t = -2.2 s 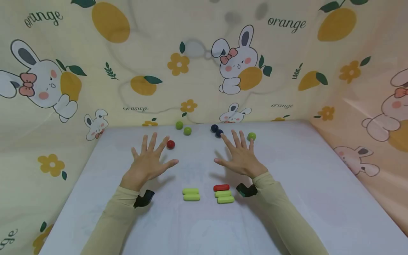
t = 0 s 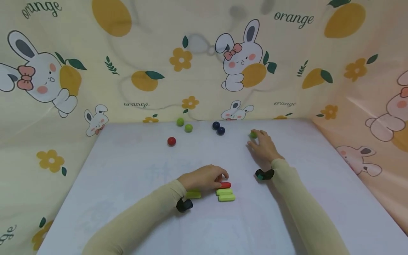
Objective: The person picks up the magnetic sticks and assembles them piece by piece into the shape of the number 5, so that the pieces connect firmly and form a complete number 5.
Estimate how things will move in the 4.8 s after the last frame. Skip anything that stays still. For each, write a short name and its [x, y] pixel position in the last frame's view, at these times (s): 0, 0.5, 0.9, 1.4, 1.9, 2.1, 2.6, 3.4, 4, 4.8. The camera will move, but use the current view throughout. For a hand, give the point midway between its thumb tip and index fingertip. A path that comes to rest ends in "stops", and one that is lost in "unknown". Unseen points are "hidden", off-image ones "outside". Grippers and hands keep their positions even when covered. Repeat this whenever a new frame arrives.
red magnetic stick: [224, 186] [222, 183] [221, 178] [217, 165] [216, 155] stops
green magnetic ball: [253, 134] [256, 135] [254, 138] [247, 141] [236, 144] [234, 144] [229, 148] [226, 151] stops
left hand: [228, 182] [227, 183] [227, 179] [222, 166] [221, 156] [220, 154] [219, 152] [219, 153] [219, 152] [207, 150]
right hand: [254, 136] [258, 135] [256, 137] [250, 140] [238, 144] [235, 144] [231, 147] [227, 151] stops

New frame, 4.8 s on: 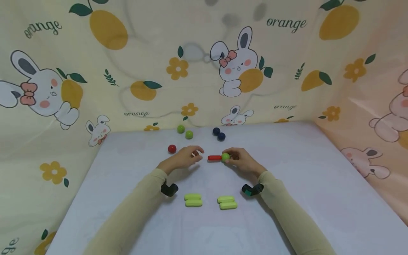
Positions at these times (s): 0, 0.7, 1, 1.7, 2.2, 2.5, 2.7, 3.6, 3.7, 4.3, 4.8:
red magnetic ball: [171, 149] [172, 149] [172, 149] [172, 150] [169, 152] [170, 152] [173, 152] [184, 156] [187, 157] [198, 159] [203, 159]
left hand: [207, 156] [187, 147] [182, 146] [177, 149] [175, 152] [176, 150] [178, 151] [189, 155] [192, 156] [204, 158] [208, 158]

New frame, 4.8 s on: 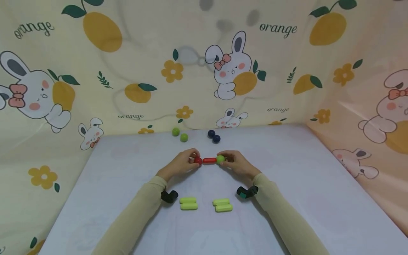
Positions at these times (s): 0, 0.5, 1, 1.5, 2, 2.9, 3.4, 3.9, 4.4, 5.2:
lime green magnetic stick: [188, 200] [188, 200] [188, 200] [188, 200] [188, 200] [186, 194] [183, 188] [186, 183] [191, 175] [195, 172]
left hand: [203, 161] [202, 160] [191, 164] [190, 178] [194, 196] [191, 190] [189, 185] [191, 183] [197, 174] [200, 171]

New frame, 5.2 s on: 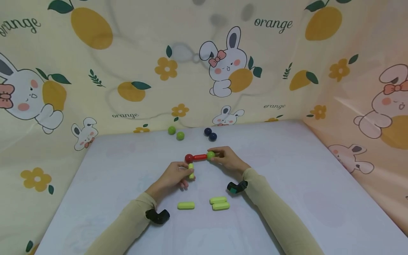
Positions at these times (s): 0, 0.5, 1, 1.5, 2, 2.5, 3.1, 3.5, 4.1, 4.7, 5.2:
right hand: [213, 155] [213, 155] [213, 155] [213, 155] [212, 155] [212, 155] [213, 155] [212, 154] [217, 147] [220, 135] [217, 133]

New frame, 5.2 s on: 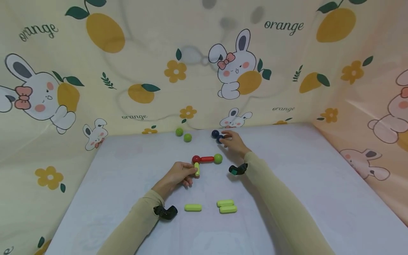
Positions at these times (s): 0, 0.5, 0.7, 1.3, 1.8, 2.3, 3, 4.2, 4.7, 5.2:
dark blue magnetic ball: [220, 139] [221, 139] [223, 140] [222, 142] [214, 157] [205, 167] [199, 180] [198, 180] [198, 178] [199, 175]
right hand: [225, 135] [225, 139] [226, 139] [226, 142] [218, 156] [208, 168] [204, 179] [203, 179] [204, 177] [205, 176]

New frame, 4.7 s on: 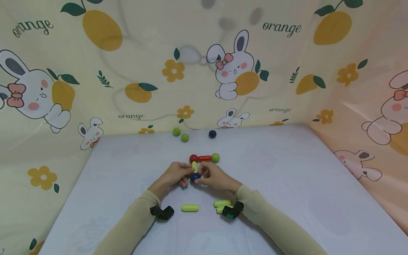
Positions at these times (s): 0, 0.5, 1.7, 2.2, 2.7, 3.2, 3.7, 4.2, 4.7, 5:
lime green magnetic stick: [222, 203] [222, 203] [222, 203] [222, 203] [222, 203] [222, 203] [222, 203] [221, 201] [216, 189] [213, 185]
right hand: [201, 178] [202, 176] [202, 176] [206, 177] [214, 183] [221, 197] [225, 201] [224, 199] [220, 188] [217, 184]

